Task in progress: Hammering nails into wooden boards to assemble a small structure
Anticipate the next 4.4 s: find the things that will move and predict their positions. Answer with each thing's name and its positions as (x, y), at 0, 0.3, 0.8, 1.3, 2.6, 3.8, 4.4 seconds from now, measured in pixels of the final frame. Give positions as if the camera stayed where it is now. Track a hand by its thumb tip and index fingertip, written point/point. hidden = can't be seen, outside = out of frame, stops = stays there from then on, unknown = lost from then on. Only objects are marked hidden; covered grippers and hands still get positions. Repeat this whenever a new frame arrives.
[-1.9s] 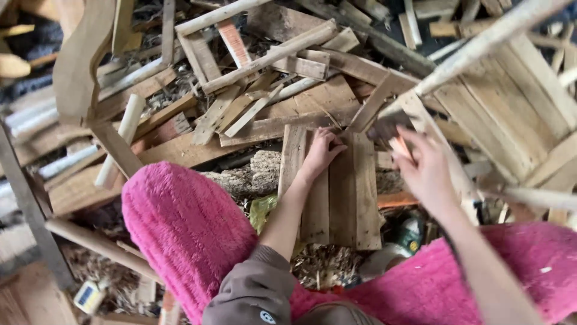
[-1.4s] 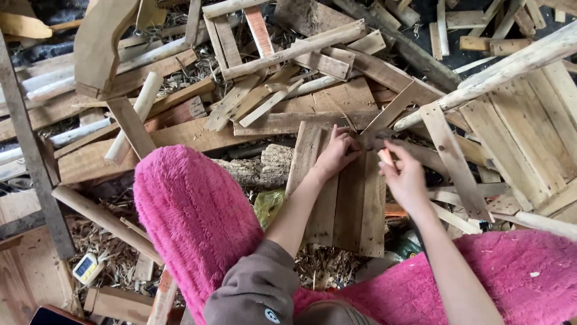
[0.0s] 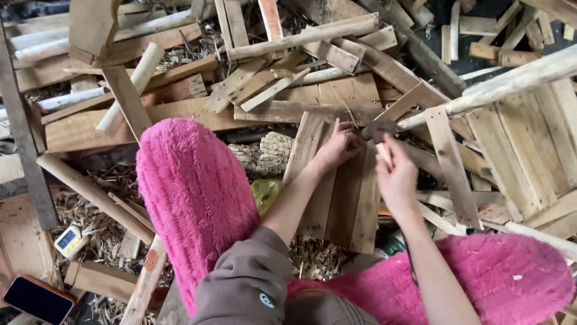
left hand: (359, 152)/(353, 147) (358, 152)/(353, 148) (359, 155)/(353, 148) (356, 155)/(350, 151) (362, 179)/(351, 147) (364, 195)/(351, 144) (364, 192)/(351, 142)
right hand: (379, 159)/(385, 136) (384, 158)/(392, 133) (376, 163)/(382, 139) (388, 158)/(398, 134) (382, 168)/(381, 143) (387, 161)/(389, 143) (385, 160)/(384, 142)

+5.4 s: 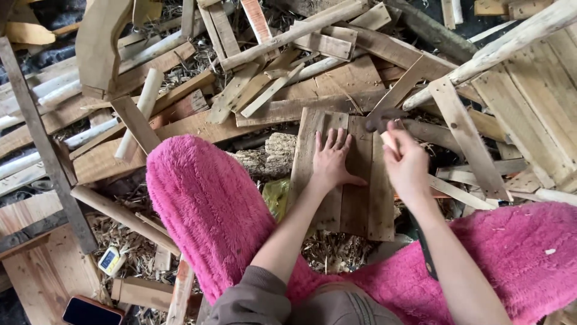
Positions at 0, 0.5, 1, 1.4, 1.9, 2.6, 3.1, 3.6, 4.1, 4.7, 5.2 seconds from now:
claw hammer with black and orange handle: (398, 162) (394, 164) (396, 170) (396, 174) (391, 179) (390, 182) (388, 169) (417, 142) (420, 167) (412, 162) (401, 154)
left hand: (365, 186)/(349, 135) (363, 189)/(347, 138) (363, 190)/(348, 138) (363, 192)/(345, 138) (364, 191)/(345, 139) (354, 195)/(345, 139) (354, 188)/(345, 135) (355, 186)/(346, 128) (357, 180)/(345, 125) (357, 181)/(346, 125) (359, 180)/(341, 121)
right hand: (386, 147)/(385, 131) (382, 149)/(381, 135) (383, 153)/(383, 138) (386, 161)/(386, 144) (380, 160)/(383, 143) (381, 163)/(383, 145) (374, 155)/(373, 138) (401, 139)/(407, 146) (394, 150)/(404, 152) (393, 155)/(399, 153) (380, 150)/(388, 155)

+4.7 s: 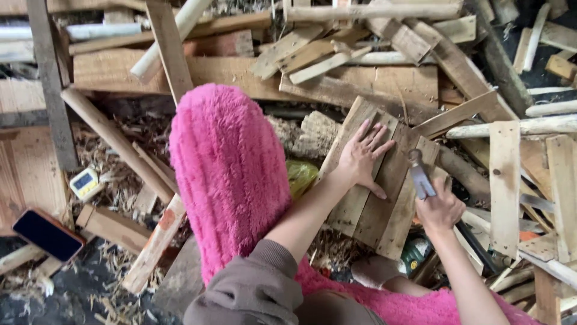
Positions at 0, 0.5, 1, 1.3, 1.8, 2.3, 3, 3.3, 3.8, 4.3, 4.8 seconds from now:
claw hammer with black and orange handle: (439, 203) (437, 193) (430, 184) (427, 187) (427, 176) (426, 181) (460, 197) (428, 194) (427, 233) (423, 200) (421, 199)
left hand: (384, 204)/(393, 142) (386, 203)/(390, 136) (380, 204)/(383, 135) (383, 205)/(386, 134) (381, 205)/(384, 137) (381, 213)/(382, 146) (377, 213)/(381, 148) (376, 215)/(380, 149) (378, 217)/(378, 149) (374, 216)/(380, 148) (373, 215)/(377, 147)
right hand: (422, 189)/(430, 189) (418, 181)/(421, 188) (412, 178)/(411, 185) (411, 179)/(409, 184) (414, 169)/(412, 176) (411, 172)/(411, 177) (442, 173)/(434, 186) (423, 177)/(420, 182) (426, 192)/(427, 185) (417, 187)/(423, 174) (412, 189)/(411, 183)

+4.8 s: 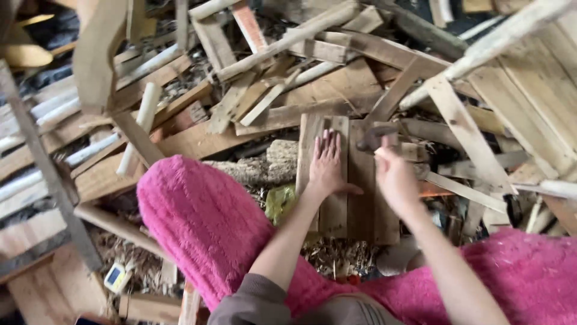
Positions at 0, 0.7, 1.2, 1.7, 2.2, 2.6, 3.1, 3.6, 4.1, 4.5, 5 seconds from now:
claw hammer with black and orange handle: (388, 161) (393, 206) (418, 206) (420, 207) (400, 203) (374, 212) (370, 215) (384, 213) (389, 214) stops
small panel of wooden slats: (347, 179) (347, 179) (359, 179) (357, 182) (346, 180) (350, 182) (341, 185) (353, 186) stops
left hand: (363, 193)/(338, 133) (341, 172)/(326, 137) (315, 164)/(305, 179) (321, 178)/(310, 189) (315, 175)/(304, 187) (320, 168)/(309, 177) (306, 178)/(294, 183) (271, 211)/(271, 213) (264, 213)/(263, 214) (270, 220)/(270, 217) (279, 214)/(277, 209)
right hand: (375, 156)/(374, 151) (388, 172)/(396, 157) (422, 172)/(440, 159) (424, 173)/(436, 158) (398, 172)/(407, 153) (367, 180)/(373, 162) (363, 179)/(369, 167) (372, 176)/(380, 163) (377, 179)/(384, 166) stops

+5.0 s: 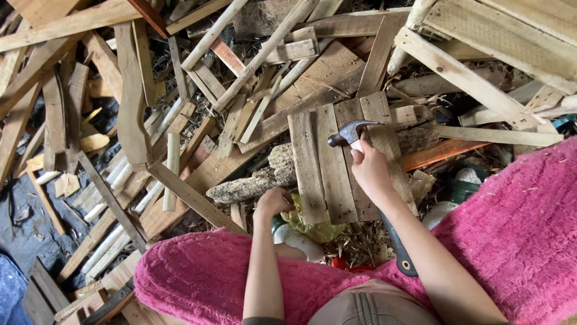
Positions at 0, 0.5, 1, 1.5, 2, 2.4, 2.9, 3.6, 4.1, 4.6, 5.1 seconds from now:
claw hammer with black and orange handle: (371, 182) (370, 186) (408, 186) (397, 186) (419, 183) (382, 185) (336, 157) (325, 154) (330, 153) (322, 150) (325, 148)
left hand: (293, 208)/(291, 204) (296, 147)/(293, 146) (315, 135)/(310, 132) (322, 137)/(317, 134) (320, 134)/(315, 132) (321, 134)/(315, 132) (322, 138)/(316, 133) (327, 133)/(321, 132) (326, 134)/(320, 130) (329, 131)/(323, 128) (330, 130)/(323, 124)
right hand: (349, 153)/(355, 135) (348, 152)/(356, 136) (389, 151)/(404, 127) (379, 142)/(390, 124) (407, 132)/(423, 106) (361, 146)/(372, 118) (327, 157)/(325, 133) (321, 156)/(314, 130) (325, 153)/(322, 130) (314, 150)/(308, 131) (321, 148)/(313, 125)

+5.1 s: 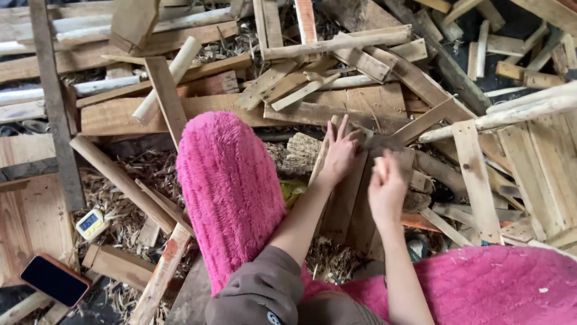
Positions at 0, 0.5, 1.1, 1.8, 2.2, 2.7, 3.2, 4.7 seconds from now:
claw hammer with black and orange handle: (383, 175) (389, 179) (391, 169) (397, 171) (394, 170) (391, 160) (403, 157) (389, 192)
left hand: (360, 157)/(358, 148) (357, 165)/(355, 139) (354, 157)/(340, 118) (351, 164)/(340, 116) (353, 163)/(342, 116) (353, 162)/(341, 114) (352, 162)/(340, 114) (363, 152)/(354, 127)
right hand: (378, 172)/(387, 151) (381, 175)/(392, 157) (385, 166)/(392, 147) (392, 154)/(400, 137) (387, 158)/(392, 142) (387, 150)/(390, 135) (393, 150)/(399, 130) (382, 176)/(395, 166)

